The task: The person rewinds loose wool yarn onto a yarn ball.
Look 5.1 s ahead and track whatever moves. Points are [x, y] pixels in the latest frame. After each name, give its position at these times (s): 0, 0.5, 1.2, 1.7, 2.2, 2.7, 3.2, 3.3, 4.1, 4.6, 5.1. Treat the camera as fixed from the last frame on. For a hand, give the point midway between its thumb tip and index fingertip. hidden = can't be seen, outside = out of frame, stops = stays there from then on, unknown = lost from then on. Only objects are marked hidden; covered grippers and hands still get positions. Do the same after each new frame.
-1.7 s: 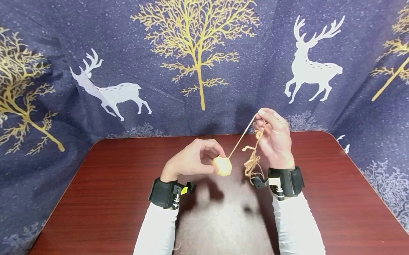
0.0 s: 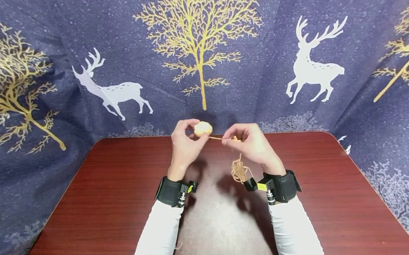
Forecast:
pale yellow yarn ball: [203, 130] [217, 150] [223, 158] [200, 132] [202, 126] [213, 139] [223, 158] [223, 154] [198, 124] [190, 122] [185, 121]
loose tangle of yellow yarn: [239, 171] [244, 162] [249, 163] [244, 167] [236, 170] [236, 170] [240, 169] [240, 169] [236, 170] [241, 172] [248, 168]
left hand: [202, 128] [217, 150] [219, 157] [192, 132] [197, 126] [214, 140] [222, 155] [221, 150] [193, 123] [184, 121] [180, 119]
right hand: [223, 141] [243, 120] [244, 118] [220, 139] [215, 147] [220, 140] [231, 128] [228, 130] [227, 133] [249, 129] [266, 131]

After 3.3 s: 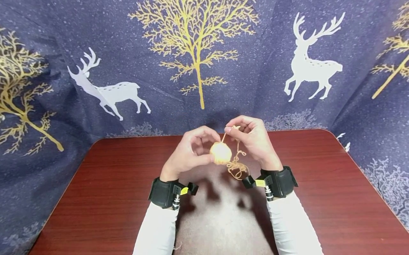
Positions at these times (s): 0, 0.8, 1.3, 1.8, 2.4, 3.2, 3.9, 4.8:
pale yellow yarn ball: [220, 153] [195, 124] [187, 121] [182, 121] [173, 119] [206, 129] [213, 128] [215, 130]
loose tangle of yellow yarn: [237, 169] [234, 170] [239, 171] [246, 167] [250, 166] [239, 164] stops
left hand: [218, 150] [190, 122] [180, 120] [177, 119] [168, 118] [203, 127] [211, 126] [214, 133]
right hand: [225, 129] [225, 132] [247, 127] [264, 130] [270, 133] [218, 129] [217, 128] [220, 132]

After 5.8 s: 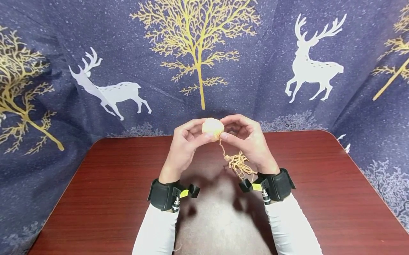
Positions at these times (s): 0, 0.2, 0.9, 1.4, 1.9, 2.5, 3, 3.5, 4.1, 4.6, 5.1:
pale yellow yarn ball: [213, 129] [213, 130] [212, 132] [199, 125] [188, 120] [206, 129] [203, 126] [201, 121] [203, 122] [207, 128] [216, 140]
left hand: [210, 128] [209, 129] [208, 132] [194, 125] [184, 120] [202, 129] [199, 126] [198, 122] [203, 121] [209, 128] [217, 142]
right hand: [220, 129] [220, 129] [217, 132] [225, 131] [251, 135] [221, 133] [218, 134] [213, 137] [214, 137] [219, 134] [226, 130]

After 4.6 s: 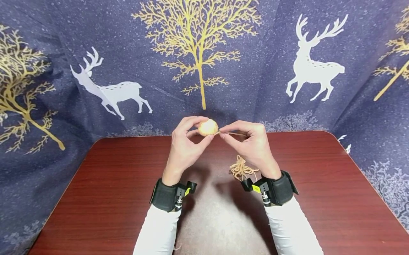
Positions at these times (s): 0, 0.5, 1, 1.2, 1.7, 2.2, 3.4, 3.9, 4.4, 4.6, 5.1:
pale yellow yarn ball: [208, 128] [217, 140] [222, 148] [223, 147] [207, 126] [198, 117] [205, 125] [215, 140] [221, 151] [223, 152] [221, 145]
loose tangle of yellow yarn: [242, 169] [243, 169] [243, 170] [243, 170] [240, 172] [240, 174] [239, 172] [239, 169] [238, 167] [242, 170] [233, 170]
left hand: [210, 128] [218, 142] [220, 150] [219, 149] [206, 129] [196, 117] [206, 126] [216, 143] [219, 153] [219, 155] [218, 149]
right hand: [220, 134] [227, 130] [228, 128] [227, 128] [216, 135] [213, 138] [217, 136] [225, 133] [226, 132] [225, 131] [220, 135]

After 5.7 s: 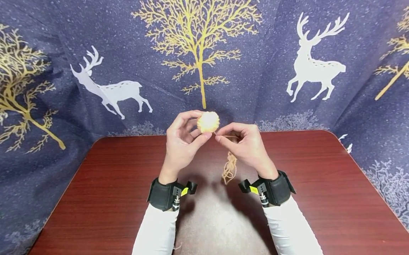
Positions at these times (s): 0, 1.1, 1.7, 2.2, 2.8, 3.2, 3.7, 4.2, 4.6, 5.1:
pale yellow yarn ball: [208, 123] [223, 146] [221, 141] [211, 128] [204, 121] [209, 129] [219, 143] [226, 151] [220, 137] [212, 127]
loose tangle of yellow yarn: [229, 168] [244, 167] [243, 170] [240, 170] [234, 169] [230, 171] [241, 158] [245, 170] [242, 174] [241, 174]
left hand: [205, 126] [220, 149] [217, 145] [208, 132] [201, 125] [211, 133] [219, 145] [221, 152] [216, 140] [208, 128]
right hand: [216, 137] [230, 129] [224, 132] [218, 138] [214, 145] [218, 142] [230, 133] [229, 133] [223, 135] [217, 139]

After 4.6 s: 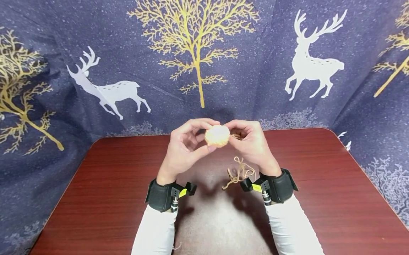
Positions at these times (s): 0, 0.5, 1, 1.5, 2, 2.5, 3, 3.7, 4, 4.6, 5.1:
pale yellow yarn ball: [217, 136] [209, 126] [208, 125] [216, 141] [222, 150] [218, 140] [203, 120] [216, 142] [221, 153] [208, 130] [198, 119]
left hand: [214, 140] [205, 128] [207, 124] [218, 143] [220, 153] [215, 144] [199, 120] [217, 142] [219, 153] [202, 130] [196, 119]
right hand: [221, 134] [214, 138] [214, 139] [225, 133] [227, 130] [221, 132] [214, 136] [225, 130] [227, 129] [215, 137] [209, 143]

